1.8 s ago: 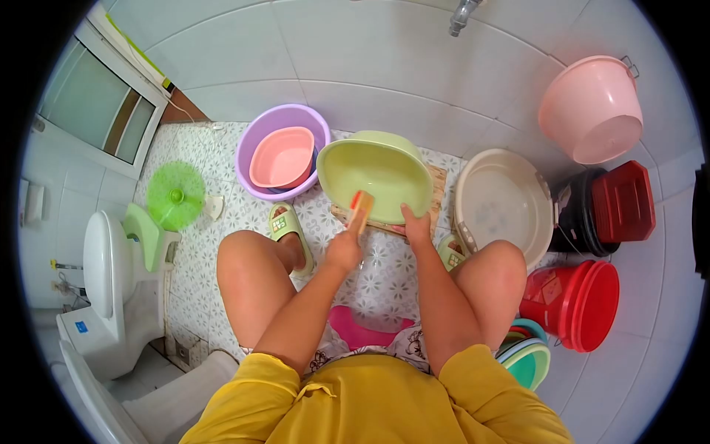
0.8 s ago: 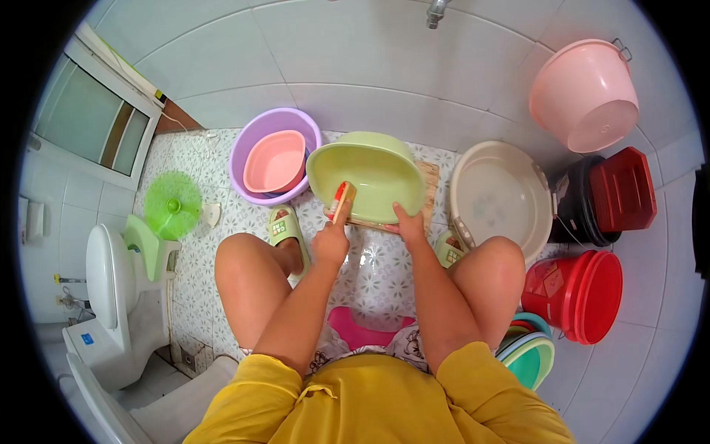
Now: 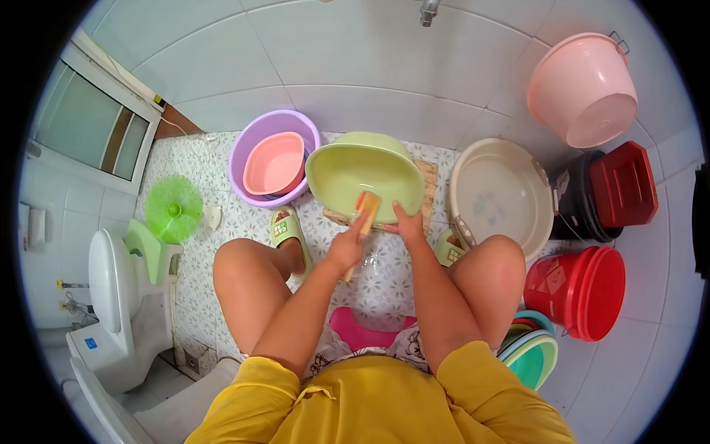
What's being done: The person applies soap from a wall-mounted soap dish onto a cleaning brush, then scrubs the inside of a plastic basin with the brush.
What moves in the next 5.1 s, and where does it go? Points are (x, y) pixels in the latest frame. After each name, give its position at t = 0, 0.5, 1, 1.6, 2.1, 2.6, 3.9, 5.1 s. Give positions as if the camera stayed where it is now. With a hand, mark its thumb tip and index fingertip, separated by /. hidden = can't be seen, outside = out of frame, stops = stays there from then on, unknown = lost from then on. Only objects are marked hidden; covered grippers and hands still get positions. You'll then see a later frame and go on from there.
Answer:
wooden scrub brush with red bristles: (361, 225) (341, 213) (342, 209) (349, 208) (372, 219) (340, 205) (348, 217) (343, 216)
left hand: (363, 238)/(367, 210) (339, 223)/(342, 197) (342, 232)/(346, 197) (348, 213)/(353, 190) (376, 220)/(376, 197) (339, 223)/(343, 194) (344, 235)/(348, 205) (346, 230)/(344, 203)
right hand: (393, 201)/(395, 200) (394, 202)/(395, 199) (392, 202)/(394, 200) (391, 203)/(395, 199) (390, 203)/(394, 198) (388, 203)/(391, 198) (388, 203)/(391, 200) (410, 203)/(414, 206)

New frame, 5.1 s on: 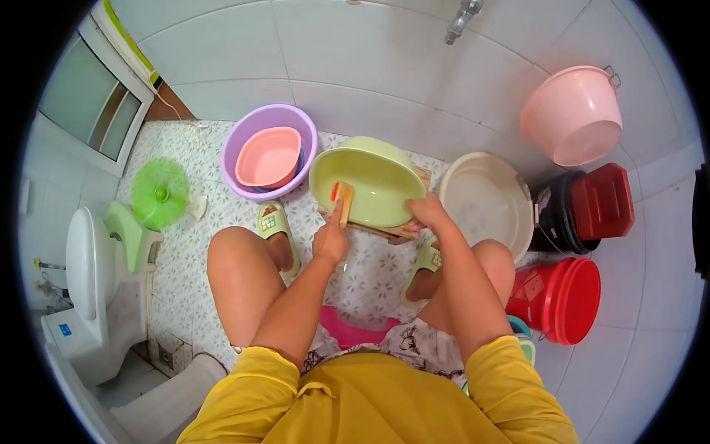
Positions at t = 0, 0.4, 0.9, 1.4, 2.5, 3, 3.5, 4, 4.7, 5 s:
light green plastic basin: (367, 182) (364, 183) (356, 185) (366, 180) (377, 170) (374, 170) (372, 170) (369, 170) (366, 170) (362, 169)
wooden scrub brush with red bristles: (341, 212) (368, 239) (354, 228) (359, 213) (380, 216) (373, 210) (350, 190) (367, 205) (371, 214) (347, 196)
left hand: (342, 227)/(342, 200) (372, 244)/(367, 217) (355, 232)/(351, 205) (359, 216)/(362, 193) (383, 216)/(385, 197) (376, 214)/(376, 194) (352, 204)/(353, 183) (371, 208)/(370, 188) (376, 220)/(378, 194) (349, 210)/(337, 178)
right hand: (407, 204)/(409, 208) (407, 203)/(406, 203) (398, 207)/(399, 206) (396, 211)/(393, 207) (406, 194)/(401, 199) (402, 193)/(394, 200) (399, 193)/(394, 198) (397, 194)/(392, 199) stops

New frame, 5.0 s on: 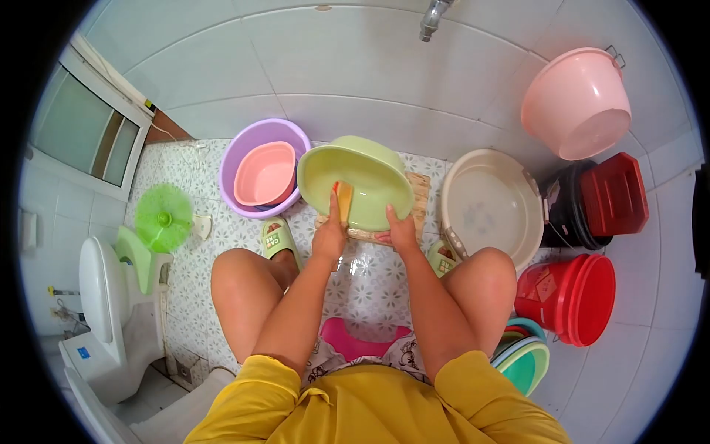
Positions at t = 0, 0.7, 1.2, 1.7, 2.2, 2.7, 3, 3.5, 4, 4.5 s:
wooden scrub brush with red bristles: (342, 212) (344, 220) (351, 223) (371, 234) (355, 227) (336, 221) (364, 236) (334, 219) (372, 229) (361, 223)
left hand: (345, 226)/(330, 195) (343, 234)/(334, 199) (350, 239)/(349, 204) (371, 250)/(370, 216) (350, 245)/(351, 211) (336, 236)/(327, 207) (361, 251)/(359, 220) (335, 237)/(328, 205) (375, 235)/(370, 208) (362, 232)/(357, 201)

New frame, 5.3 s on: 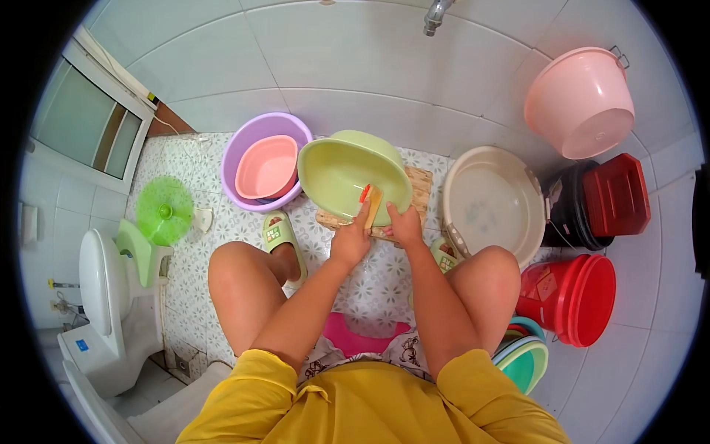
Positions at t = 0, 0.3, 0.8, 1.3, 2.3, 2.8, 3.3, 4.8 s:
wooden scrub brush with red bristles: (368, 214) (329, 199) (362, 219) (371, 224) (376, 218) (379, 223) (343, 212) (353, 226)
left hand: (366, 232)/(366, 200) (330, 220)/(329, 186) (360, 239)/(359, 205) (367, 242)/(368, 207) (373, 235)/(371, 201) (375, 238)/(375, 204) (342, 232)/(343, 198) (354, 247)/(348, 213)
right hand: (388, 204)/(390, 210) (389, 204)/(390, 209) (391, 206)/(392, 213) (396, 203)/(402, 211) (402, 209)/(407, 215) stops

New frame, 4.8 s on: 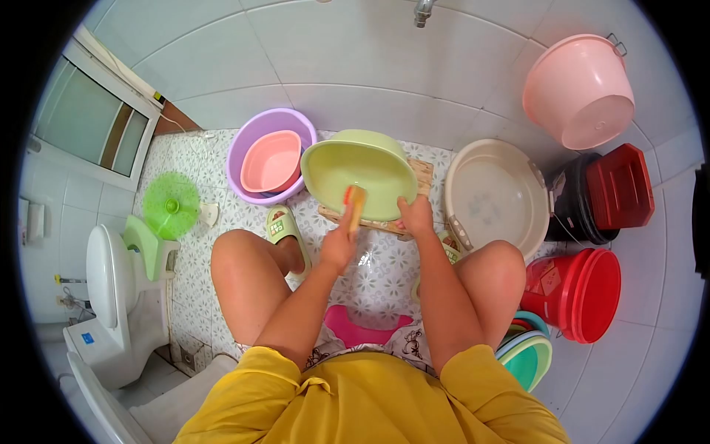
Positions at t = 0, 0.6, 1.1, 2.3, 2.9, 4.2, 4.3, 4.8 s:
wooden scrub brush with red bristles: (353, 216) (345, 205) (352, 209) (378, 214) (378, 213) (375, 221) (378, 221) (356, 219)
left hand: (354, 238)/(348, 204) (345, 226)/(341, 191) (354, 231)/(357, 196) (383, 222)/(375, 187) (386, 219)/(375, 190) (377, 234)/(374, 198) (381, 233)/(375, 197) (357, 228)/(342, 196)

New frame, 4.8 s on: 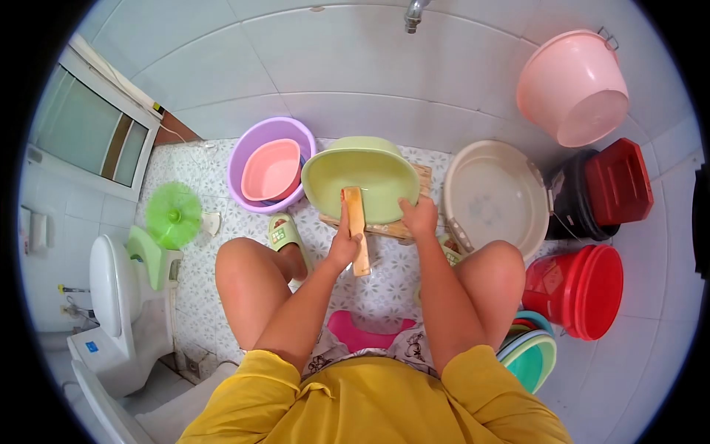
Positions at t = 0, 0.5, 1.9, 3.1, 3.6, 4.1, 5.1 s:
light green plastic basin: (361, 180) (363, 181) (366, 182) (370, 180) (375, 180) stops
wooden scrub brush with red bristles: (356, 224) (363, 227) (375, 221) (381, 210) (381, 211) (360, 223) (381, 211)
left hand: (357, 233)/(342, 202) (366, 237)/(348, 209) (329, 207)/(324, 207) (328, 188)/(315, 155) (329, 205)/(333, 164) stops
right hand: (403, 200)/(409, 203) (375, 221)/(379, 230) (367, 229)/(371, 231) (376, 231)/(387, 200) (375, 229)/(386, 197) (353, 236)/(358, 205) (380, 231)/(383, 196)

